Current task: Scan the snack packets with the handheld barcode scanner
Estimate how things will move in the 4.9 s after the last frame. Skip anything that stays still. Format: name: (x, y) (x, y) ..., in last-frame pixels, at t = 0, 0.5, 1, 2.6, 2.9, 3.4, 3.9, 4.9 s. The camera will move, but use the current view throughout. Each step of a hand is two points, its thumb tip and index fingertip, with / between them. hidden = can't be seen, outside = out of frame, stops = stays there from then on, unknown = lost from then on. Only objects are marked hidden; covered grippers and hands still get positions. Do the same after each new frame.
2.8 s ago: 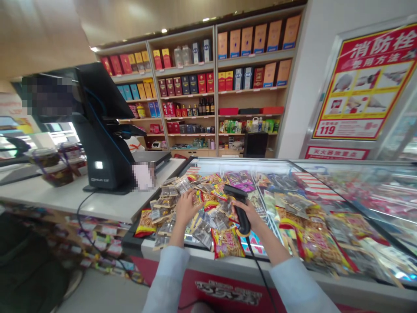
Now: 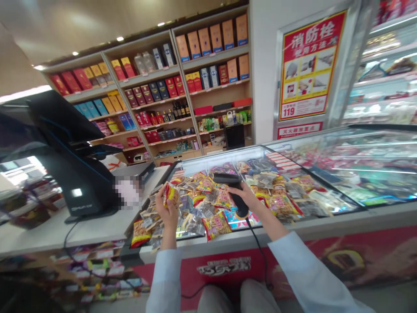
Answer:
black handheld barcode scanner: (235, 193) (320, 184) (338, 193) (273, 194) (238, 197) (222, 197) (224, 196) (221, 203)
yellow and red snack packet: (171, 195) (261, 187) (287, 189) hidden (276, 187) stops
clear packet of brown snack: hidden hidden hidden hidden hidden (169, 215) (177, 197) (172, 196)
left hand: (169, 198)/(167, 186) (264, 186)/(256, 175) (284, 196)/(280, 182) (195, 198)/(192, 189) (177, 205)/(173, 199) (185, 209)/(170, 208) (171, 196)/(174, 202) (169, 202)/(169, 198)
right hand: (227, 188)/(229, 193) (313, 175)/(311, 178) (337, 186)/(333, 191) (267, 186)/(266, 189) (233, 190)/(234, 192) (216, 192)/(217, 195) (219, 192)/(216, 194) (213, 200)/(215, 202)

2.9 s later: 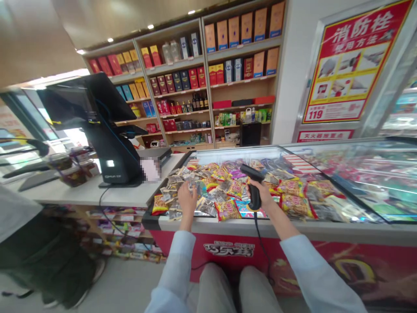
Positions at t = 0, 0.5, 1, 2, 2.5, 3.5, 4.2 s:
black handheld barcode scanner: (253, 187) (236, 186) (238, 186) (234, 191) (234, 192) (327, 181) (348, 196)
clear packet of brown snack: hidden (185, 195) (193, 180) (190, 178) (189, 179) (255, 180) (275, 178)
left hand: (194, 187)/(190, 181) (199, 193)/(186, 189) (189, 179)/(190, 184) (187, 183)/(187, 180) (186, 184)/(186, 182) (251, 174)/(248, 182) (274, 179)/(270, 175)
right hand: (249, 180)/(249, 183) (232, 180)/(231, 183) (234, 181)/(230, 183) (228, 188)/(229, 190) (228, 188)/(229, 190) (322, 173)/(318, 177) (343, 187)/(341, 193)

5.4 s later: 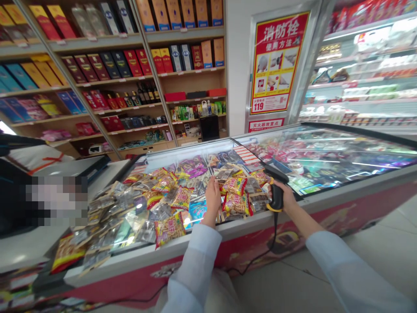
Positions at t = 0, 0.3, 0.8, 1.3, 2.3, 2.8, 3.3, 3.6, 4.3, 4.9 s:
black handheld barcode scanner: (277, 189) (277, 189) (276, 188) (274, 188) (276, 189) (275, 191) (275, 195) (223, 199) (176, 196) (170, 201)
clear packet of brown snack: hidden hidden hidden hidden hidden hidden hidden hidden (123, 204) (129, 193)
left hand: (216, 181)/(216, 176) (215, 181)/(216, 176) (214, 181)/(216, 177) (214, 181)/(217, 178) (215, 182)/(217, 178) (215, 182)/(216, 177) (193, 187)/(196, 180) (141, 202)/(146, 197) (128, 203)/(119, 200) (136, 197)/(124, 192)
right hand: (272, 181)/(271, 183) (272, 181)/(271, 184) (272, 181)/(272, 184) (270, 181)/(270, 184) (271, 181)/(271, 185) (272, 181)/(270, 184) (271, 188)/(267, 188) (218, 192)/(217, 191) (169, 192)/(170, 194) (164, 197)/(166, 200)

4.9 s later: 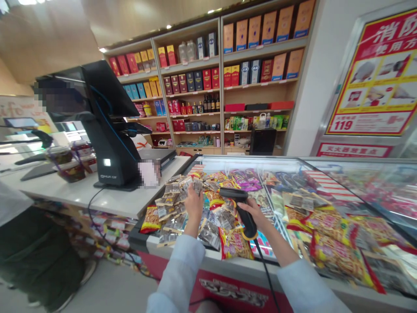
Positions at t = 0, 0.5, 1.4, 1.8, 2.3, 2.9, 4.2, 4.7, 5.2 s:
black handheld barcode scanner: (242, 210) (246, 210) (247, 211) (269, 207) (395, 236) outside outside outside (302, 233)
clear packet of brown snack: (195, 186) (200, 187) (200, 188) (200, 181) (251, 190) (304, 200) (299, 200) hidden hidden
left hand: (201, 191)/(192, 183) (204, 190)/(197, 181) (204, 191)/(197, 181) (205, 185)/(195, 175) (255, 197)/(245, 180) (308, 205)/(299, 190) (294, 207)/(293, 198) (265, 200)/(259, 188) (248, 217)/(243, 198)
right hand: (238, 204)/(236, 207) (241, 203)/(239, 205) (242, 203)/(240, 205) (266, 200)/(262, 205) (397, 224)/(376, 222) outside/(415, 253) outside/(415, 253) outside/(411, 242) (295, 222)/(295, 227)

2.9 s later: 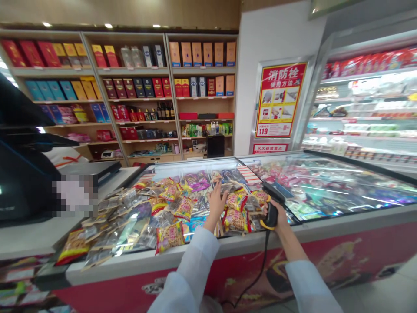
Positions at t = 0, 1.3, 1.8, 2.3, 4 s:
black handheld barcode scanner: (272, 207) (272, 204) (259, 204) (209, 210) (191, 216)
yellow and red snack packet: (184, 208) (184, 208) (185, 207) (185, 206) (152, 202)
left hand: (226, 191)/(222, 182) (220, 195)/(220, 189) (196, 194)/(194, 186) (188, 213)/(184, 197) (152, 209)/(154, 200)
right hand: (269, 200)/(268, 205) (268, 201)/(268, 205) (256, 197)/(256, 199) (204, 204)/(206, 208) (185, 213)/(187, 215)

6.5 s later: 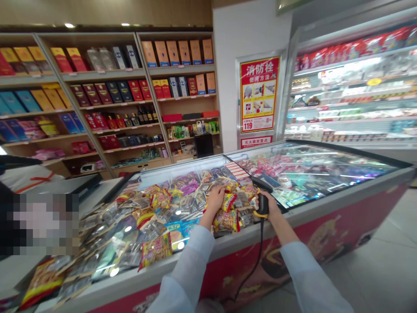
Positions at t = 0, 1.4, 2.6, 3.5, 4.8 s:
black handheld barcode scanner: (263, 197) (181, 203) (174, 208) (171, 215) (199, 193)
clear packet of brown snack: hidden hidden (136, 202) (133, 201) (152, 184)
left hand: (225, 190)/(227, 186) (126, 204)/(130, 200) (135, 206)/(138, 208) (132, 208)/(135, 210) (152, 189)/(152, 196)
right hand: (259, 191)/(259, 195) (176, 197)/(179, 202) (169, 204)/(170, 210) (163, 211)/(166, 215) (194, 189)/(197, 192)

